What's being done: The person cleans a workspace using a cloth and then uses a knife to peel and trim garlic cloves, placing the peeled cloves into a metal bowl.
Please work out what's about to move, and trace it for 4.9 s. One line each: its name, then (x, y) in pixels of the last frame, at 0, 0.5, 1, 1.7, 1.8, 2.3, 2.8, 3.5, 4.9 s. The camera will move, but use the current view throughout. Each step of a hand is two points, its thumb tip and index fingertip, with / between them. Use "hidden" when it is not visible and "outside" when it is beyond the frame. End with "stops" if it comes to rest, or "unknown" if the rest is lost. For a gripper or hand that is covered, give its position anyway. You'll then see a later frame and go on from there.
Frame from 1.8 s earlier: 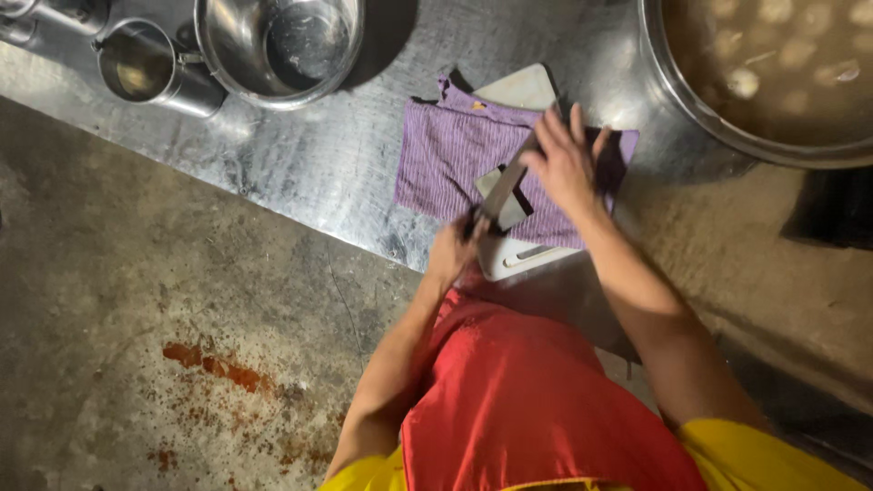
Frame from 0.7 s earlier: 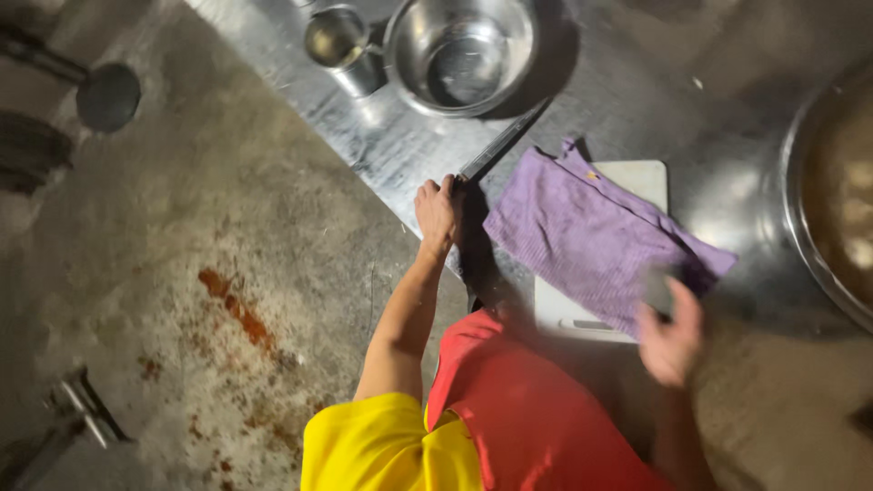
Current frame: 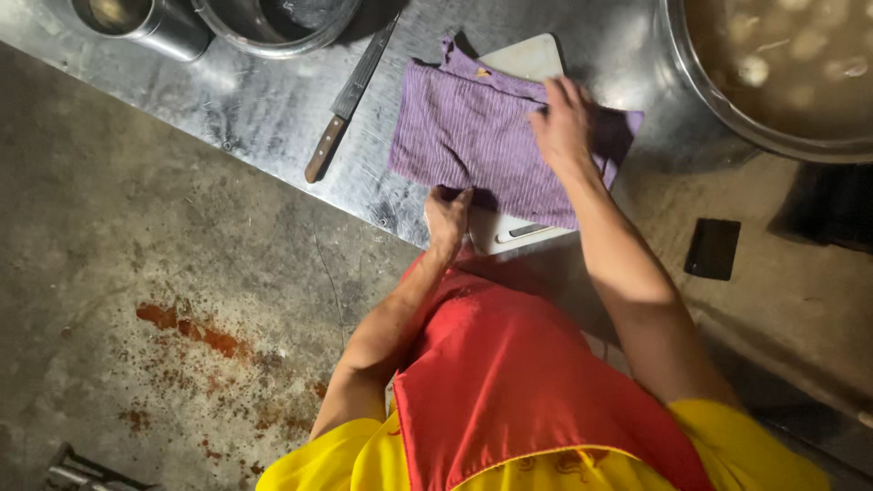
purple striped cloth: (502, 143) (490, 144) (496, 125) (441, 107) (441, 107) (441, 88) (453, 118) (462, 163) (462, 163)
white cutting board: (521, 143) (521, 143) (521, 143) (521, 143) (506, 126) (520, 119) (620, 123) (529, 114) (529, 114)
left hand: (470, 188)/(462, 192) (435, 170)/(423, 168) (531, 224)/(547, 192) (379, 148)/(365, 142) (393, 170)/(381, 161) (464, 156)/(458, 131) (484, 180)/(492, 168) (432, 182)/(435, 174) (400, 181)/(389, 153)
right hand: (535, 113)/(551, 81) (558, 117)/(578, 94) (599, 172)/(610, 169) (577, 172)/(580, 165) (562, 198)/(574, 185) (566, 175)/(582, 174) (700, 178)/(707, 180) (622, 178)/(634, 165) (722, 43)/(728, 14)

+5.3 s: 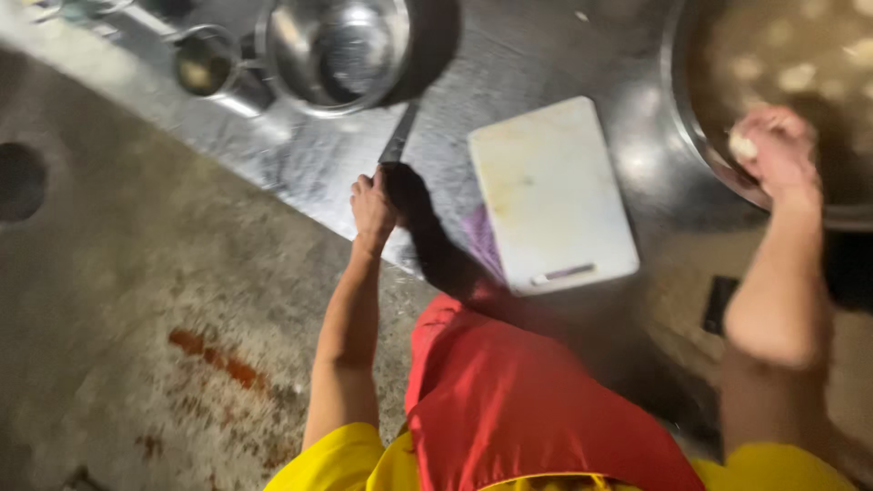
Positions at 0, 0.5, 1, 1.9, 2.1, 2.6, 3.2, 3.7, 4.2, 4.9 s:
knife with wooden handle: (393, 150) (425, 219) (451, 207) (482, 235) (468, 225) (477, 225) (487, 219) (503, 220) (539, 227) (497, 212)
garlic bulb: (743, 143) (738, 164) (660, 200) (532, 261) (535, 262) (537, 254) (538, 254) (535, 253) (542, 258) (542, 255)
left hand: (389, 201)/(377, 168) (412, 268)/(403, 247) (444, 254)/(435, 237) (477, 296)/(479, 280) (477, 289)/(477, 278) (476, 305)/(474, 291) (478, 297)/(479, 286) (493, 282)/(495, 277) (512, 278)/(513, 271) (464, 273)/(458, 262)
right hand: (738, 131)/(742, 126) (779, 137)/(751, 147) (728, 149)/(739, 139) (527, 276)/(539, 259) (532, 272)/(547, 260) (537, 264)/(549, 250) (543, 264)/(555, 250) (541, 259)/(551, 249) (540, 262)/(550, 254) (545, 263)/(550, 244)

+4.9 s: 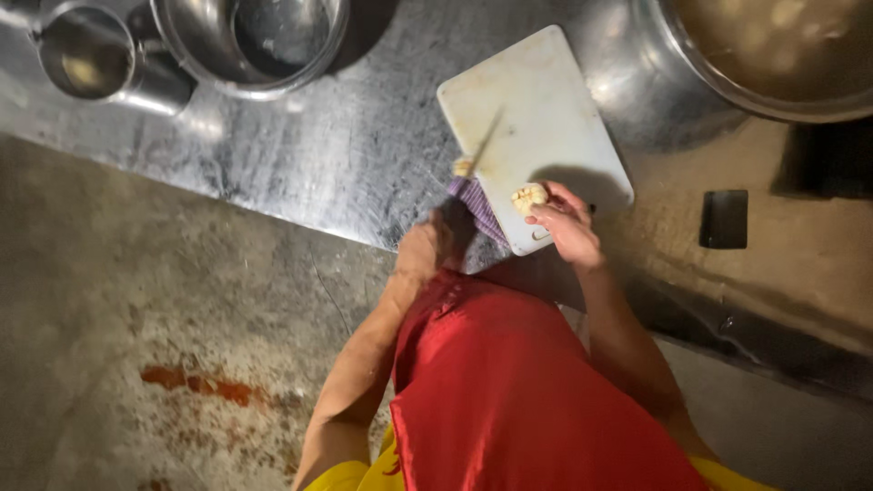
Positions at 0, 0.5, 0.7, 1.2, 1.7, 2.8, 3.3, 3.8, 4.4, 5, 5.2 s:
knife with wooden handle: (472, 166) (500, 193) (520, 204) (522, 200) (515, 190) (467, 199) (473, 171) (478, 168) (443, 140) (451, 174) (451, 156)
steel mixing bowl: (251, 27) (251, 27) (251, 27) (251, 27) (251, 27) (251, 27) (251, 27) (251, 27) (251, 27) outside (221, 23)
garlic bulb: (529, 198) (528, 196) (521, 197) (504, 195) (503, 192) (519, 199) (510, 207) (506, 212) hidden hidden hidden
single peeled garlic clove: hidden hidden hidden hidden hidden hidden hidden hidden (483, 176) (267, 56) (267, 56)
left hand: (450, 236)/(440, 225) (476, 233)/(478, 196) (500, 239)/(491, 196) (505, 242)/(487, 191) (502, 231)/(489, 188) (477, 204)/(483, 182) (455, 192)/(482, 179) (455, 192)/(481, 193) (444, 167)/(435, 154) (450, 189)/(443, 166) (454, 182)/(445, 163)
right hand: (534, 205)/(534, 183) (548, 203)/(531, 174) (548, 201)/(522, 176) (524, 209)/(508, 176) (518, 210)/(503, 177) (533, 204)/(515, 173) (502, 194)/(496, 184) (494, 206)/(484, 196) (486, 178)/(486, 158) (310, 68)/(285, 26) (340, 101)/(328, 78)

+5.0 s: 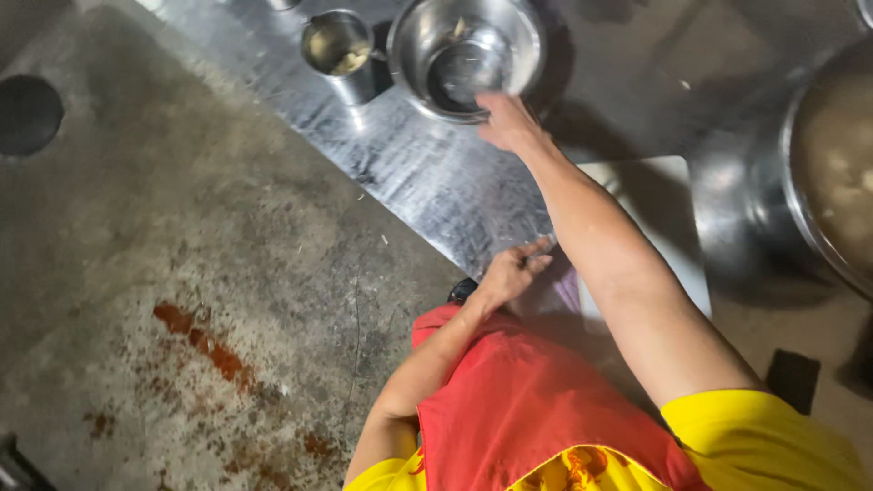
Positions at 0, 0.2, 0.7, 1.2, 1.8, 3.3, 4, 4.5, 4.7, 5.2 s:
knife with wooden handle: (550, 247) (554, 233) (575, 233) (652, 274) (622, 264) (644, 261) (575, 242) (645, 263) (603, 256) (642, 268)
steel mixing bowl: (465, 55) (470, 71) (490, 105) stops
garlic bulb: hidden hidden (630, 269) (613, 272) (627, 270) (624, 257) (634, 264) (629, 263) (631, 264) (625, 259)
left hand: (546, 258)/(544, 239) (549, 254)/(543, 238) (566, 252)/(570, 234) (620, 301)/(616, 257) (600, 278)/(595, 251) (621, 291)/(618, 247) (576, 237)/(582, 238) (621, 292)/(621, 247) (607, 266)/(609, 239) (615, 297)/(617, 255)
right hand: (481, 126)/(480, 92) (488, 157)/(488, 138) (641, 272)/(635, 246) (619, 290)/(628, 264) (623, 282)/(632, 258) (630, 278)/(645, 263) (645, 275)/(650, 250) (633, 274)/(651, 257) (637, 277)/(649, 258) (632, 277)/(643, 256)

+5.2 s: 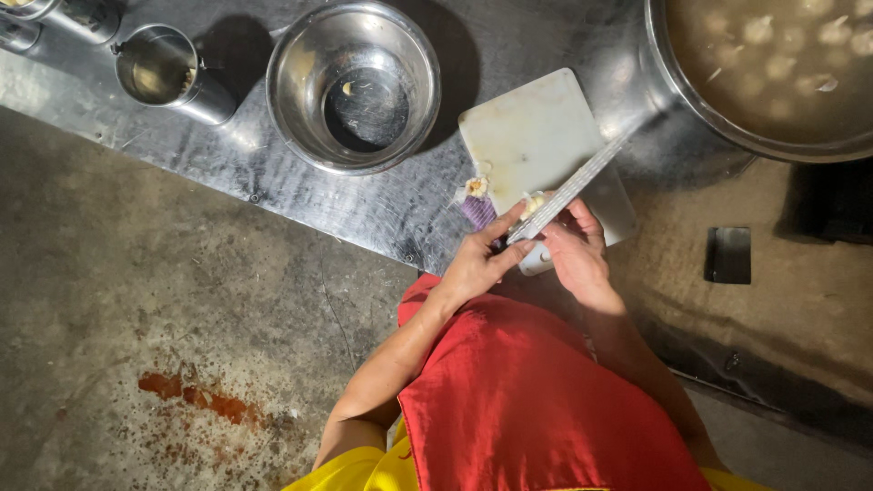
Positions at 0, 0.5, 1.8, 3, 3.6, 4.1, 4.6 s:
knife with wooden handle: (546, 213) (497, 206) (532, 215) (483, 202) (534, 207) (512, 199) (541, 208)
garlic bulb: (536, 206) (531, 218) hidden (520, 215) (523, 203) (532, 203) (525, 210)
left hand: (528, 249)/(521, 206) (488, 213)/(492, 190) (516, 245)/(521, 215) (475, 208)/(489, 192) (523, 236)/(510, 192) (505, 222)/(505, 195) (517, 244)/(512, 201)
right hand: (547, 221)/(551, 198) (538, 228)/(537, 201) (546, 229)/(539, 206) (529, 220)/(524, 195) (538, 208)/(545, 190) (535, 211)/(546, 190) (534, 222)/(530, 192)

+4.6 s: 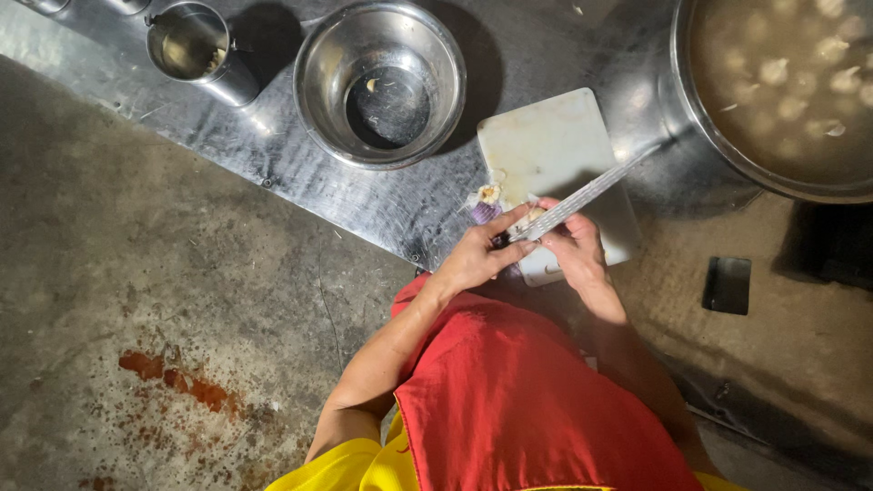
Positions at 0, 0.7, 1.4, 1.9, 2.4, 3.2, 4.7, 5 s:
knife with wooden handle: (554, 217) (499, 208) (526, 216) (479, 199) (470, 201) (456, 205) (411, 130) (466, 132)
garlic bulb: (533, 220) (532, 227) (538, 232) (558, 216) (592, 228) (553, 219) (546, 207) (550, 202)
bunch of peeled garlic cloves: hidden hidden hidden hidden hidden hidden (438, 146) (369, 106)
left hand: (528, 249)/(525, 208) (493, 214)/(506, 202) (511, 236)/(516, 215) (477, 215)/(477, 186) (455, 242)/(467, 230) (441, 230)/(445, 209) (442, 155)/(443, 152) (457, 173)/(462, 151)
right hand: (541, 232)/(540, 203) (534, 234)/(531, 209) (534, 242)/(529, 214) (551, 235)/(557, 204) (594, 237)/(600, 213) (554, 234)/(559, 203) (560, 219)/(552, 186) (558, 219)/(558, 185)

